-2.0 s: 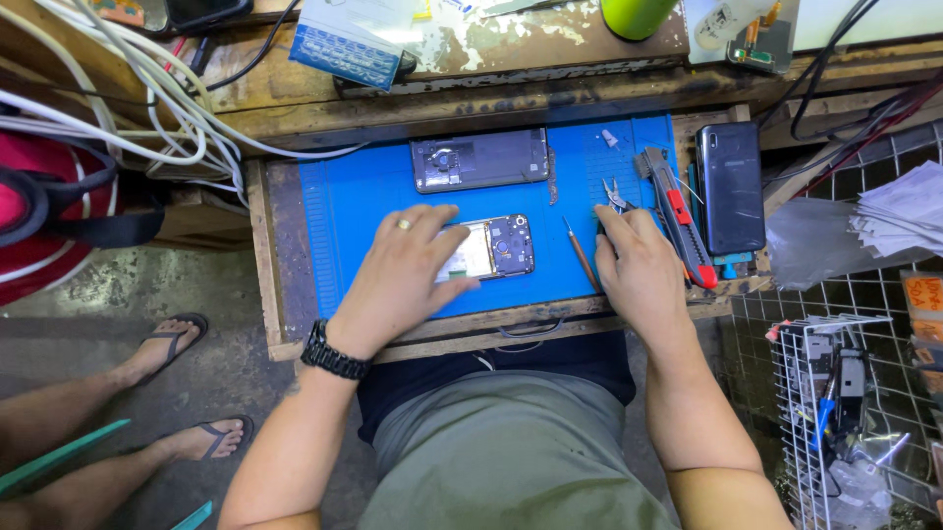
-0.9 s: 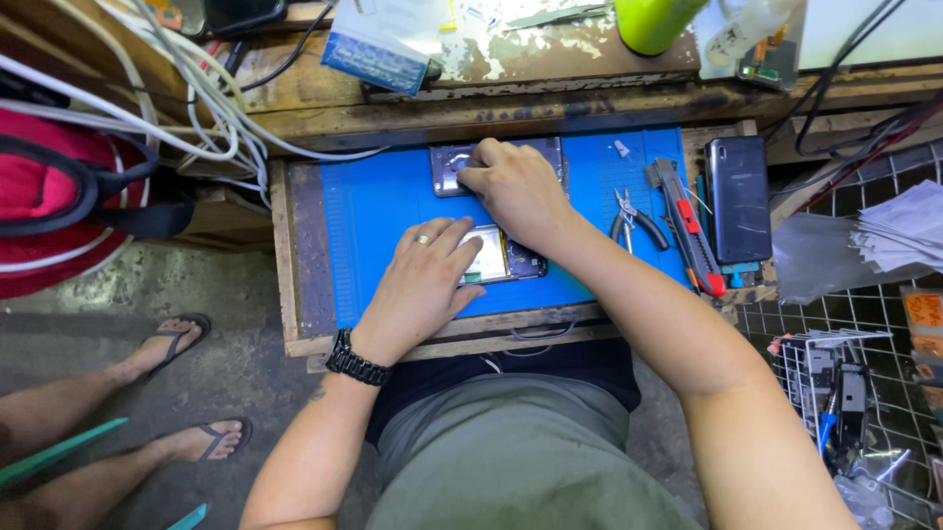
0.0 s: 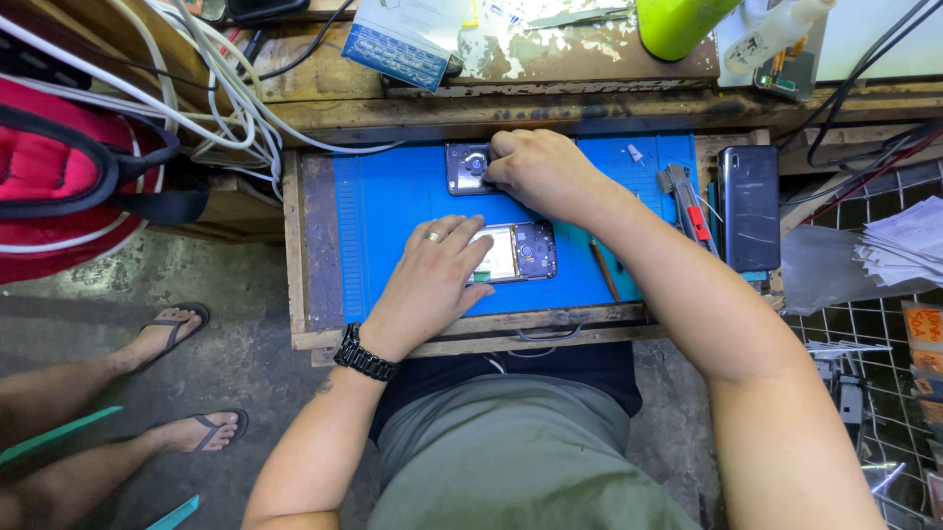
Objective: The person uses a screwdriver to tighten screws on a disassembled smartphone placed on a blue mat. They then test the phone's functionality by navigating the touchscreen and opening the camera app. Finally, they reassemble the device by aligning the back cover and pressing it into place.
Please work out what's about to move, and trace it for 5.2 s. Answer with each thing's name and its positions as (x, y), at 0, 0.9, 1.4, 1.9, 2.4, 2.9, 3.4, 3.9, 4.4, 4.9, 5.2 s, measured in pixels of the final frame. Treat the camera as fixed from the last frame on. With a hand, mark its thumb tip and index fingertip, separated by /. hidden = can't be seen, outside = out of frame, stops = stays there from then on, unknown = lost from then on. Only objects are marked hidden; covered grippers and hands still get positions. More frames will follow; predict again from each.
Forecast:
disassembled smartphone: (494, 253) (494, 253) (494, 253) (495, 249) (490, 250) (485, 252) (488, 211) (507, 219) (496, 207) (490, 193) (493, 196)
left hand: (488, 295)/(489, 242) (491, 334)/(489, 299) (475, 305)/(471, 269) (478, 288)/(484, 232) (475, 290)/(478, 224) (481, 300)/(473, 220) (465, 240)/(500, 207) (490, 260)/(519, 206) (476, 239)/(516, 191) (464, 232)/(517, 179) (469, 235)/(523, 179)
right hand: (498, 183)/(496, 184) (447, 225)/(456, 221) (511, 202)/(512, 194) (579, 230)/(582, 217) (581, 255)/(581, 243) (580, 265)/(579, 253) (530, 293)/(533, 259) (496, 300)/(528, 222) (514, 284)/(538, 223) (504, 304)/(507, 272) (505, 298)/(527, 247)

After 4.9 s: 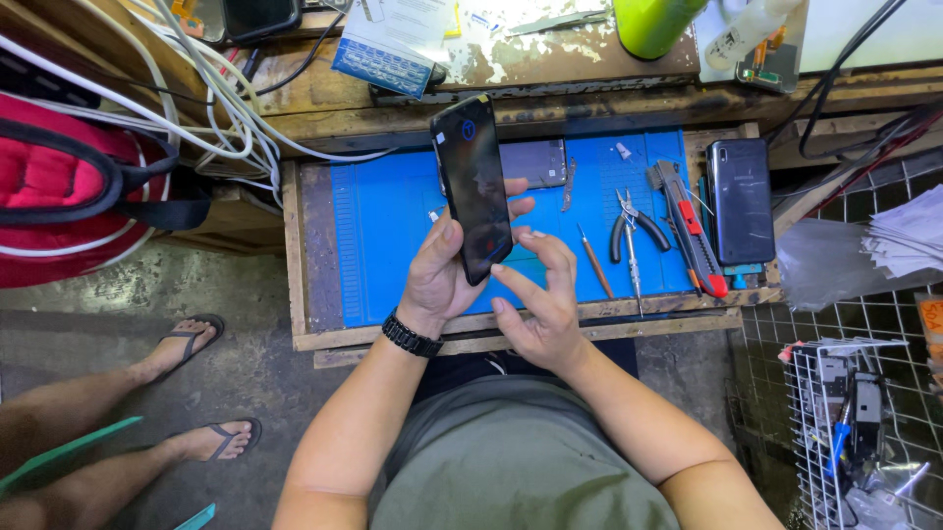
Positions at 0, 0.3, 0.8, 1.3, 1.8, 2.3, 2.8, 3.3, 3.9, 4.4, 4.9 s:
right hand: (495, 299)/(495, 266) (494, 292)/(513, 240) (492, 303)/(494, 270) (490, 303)/(491, 269) (495, 300)/(497, 270) (495, 299)/(497, 264) (495, 303)/(496, 274) (494, 296)/(498, 259) (501, 288)/(509, 252) (490, 284)/(513, 231) (480, 287)/(501, 232)

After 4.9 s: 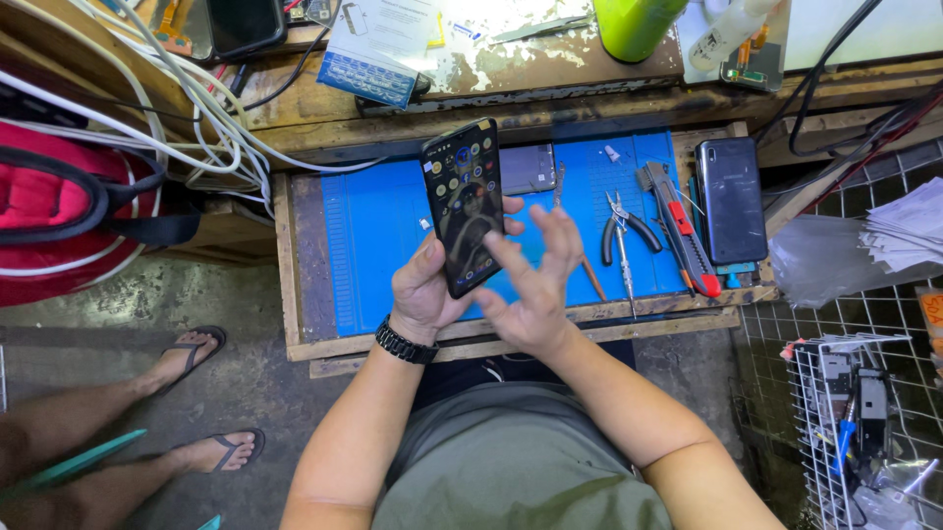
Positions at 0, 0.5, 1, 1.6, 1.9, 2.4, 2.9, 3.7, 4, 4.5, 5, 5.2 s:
disassembled smartphone: (464, 206) (467, 208) (470, 206) (478, 213) (482, 213) (480, 212) (478, 213) (477, 212) (467, 213) (477, 255) stops
left hand: (430, 247)/(497, 192) (433, 250)/(499, 198) (435, 245)/(497, 195) (440, 246)/(495, 199) (440, 245)/(500, 200) (438, 247)/(498, 206) (432, 248)/(502, 208) (434, 247)/(503, 202) (461, 261)/(475, 194) (467, 289)/(471, 219) (463, 303)/(472, 223) (468, 298)/(471, 223)
right hand: (470, 294)/(489, 239) (464, 301)/(482, 237) (465, 292)/(481, 231) (471, 226)/(500, 149) (476, 230)/(501, 158) (489, 240)/(503, 197) (489, 279)/(495, 246) (506, 267)/(518, 232) (532, 276)/(542, 243) (569, 261)/(576, 235) (545, 206)/(542, 189) (535, 199)/(535, 183)

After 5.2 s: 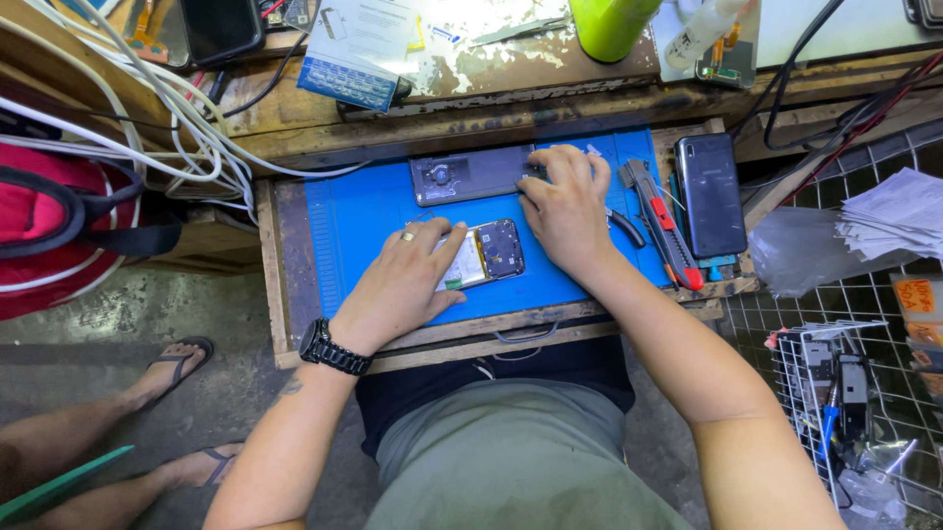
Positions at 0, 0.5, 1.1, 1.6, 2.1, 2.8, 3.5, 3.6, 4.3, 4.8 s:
disassembled smartphone: (461, 259) (460, 261) (464, 270) (456, 250) (465, 240) (420, 268) (378, 271) (380, 271) (446, 258) (448, 259)
dark phone back cover: (474, 175) (474, 175) (474, 175) (474, 175) (474, 175) (474, 175) (467, 189) (469, 196) (492, 219) (503, 210)
left hand: (460, 302)/(461, 228) (458, 302)/(461, 230) (459, 295)/(458, 248) (456, 269)/(434, 230) (464, 262)/(449, 235) (411, 282)/(414, 240) (370, 299)/(371, 232) (371, 298)/(371, 231) (447, 275)/(433, 229) (431, 278)/(438, 219)
right hand: (523, 203)/(523, 188) (538, 211)/(540, 205) (520, 297)/(519, 273) (490, 304)/(489, 278) (472, 287)/(476, 245) (453, 291)/(448, 259) (490, 206)/(491, 198) (499, 199)/(500, 189) (515, 227)/(498, 196) (518, 252)/(500, 190)

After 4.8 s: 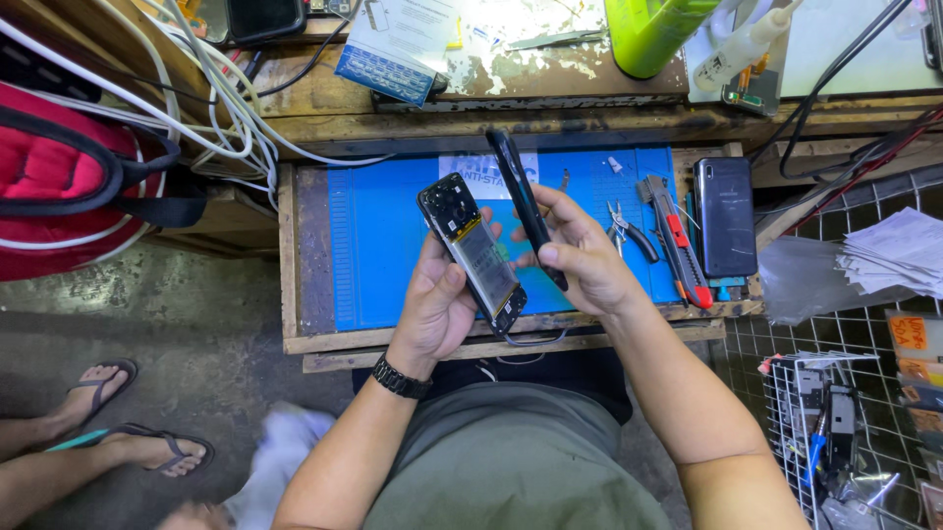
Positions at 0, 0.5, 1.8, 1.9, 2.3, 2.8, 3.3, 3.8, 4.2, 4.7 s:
dark phone back cover: (528, 208) (511, 226) (489, 245) (489, 245) (487, 247) (488, 254) (471, 245) stops
left hand: (456, 269)/(462, 212) (462, 267)/(464, 220) (491, 278)/(464, 216) (493, 279)/(465, 218) (498, 276)/(467, 221) (500, 273)/(450, 203) (465, 247)/(434, 202) stops
right hand: (541, 250)/(523, 188) (535, 265)/(505, 212) (494, 310)/(487, 238) (495, 311)/(488, 239) (500, 314)/(489, 244) (503, 326)/(493, 253) (504, 321)/(498, 262) (505, 313)/(501, 265) (519, 305)/(508, 272) (528, 303)/(516, 273)

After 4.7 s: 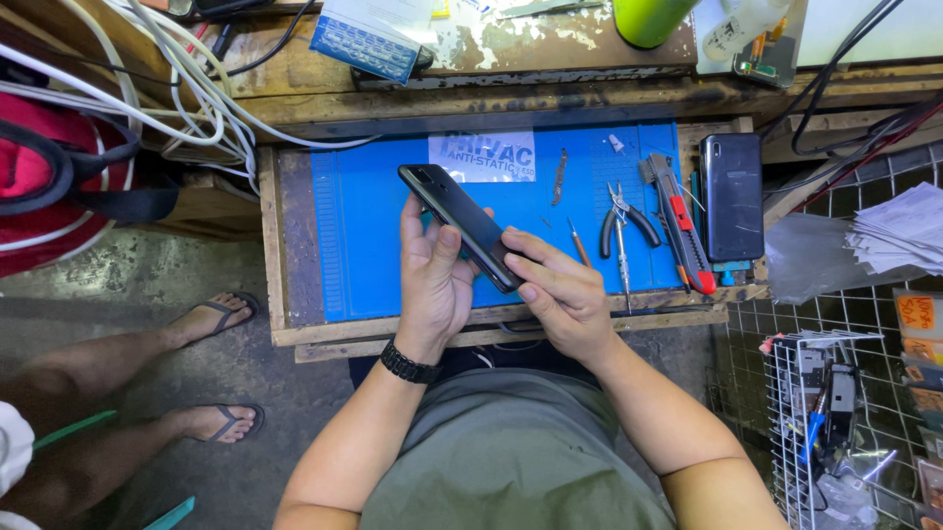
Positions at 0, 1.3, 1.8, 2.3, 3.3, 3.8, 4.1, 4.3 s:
disassembled smartphone: (461, 227) (461, 225) (460, 222) (460, 222) (490, 239) (512, 250) (525, 254) (527, 257)
dark phone back cover: (463, 225) (462, 223) (461, 221) (462, 220) (493, 237) (521, 243) (538, 246) (541, 250)
left hand: (450, 229)/(428, 184) (422, 224)/(444, 193) (427, 230)/(433, 184) (433, 231)/(430, 180) (509, 283)/(461, 198) (537, 305)/(506, 235) (532, 298)/(524, 244) (533, 297)/(531, 246)
right hand: (520, 290)/(508, 259) (521, 283)/(521, 255) (533, 279)/(527, 257) (533, 275)/(528, 258) (523, 316)/(504, 258) (552, 309)/(539, 237) (534, 294)/(540, 217) (528, 289)/(540, 216)

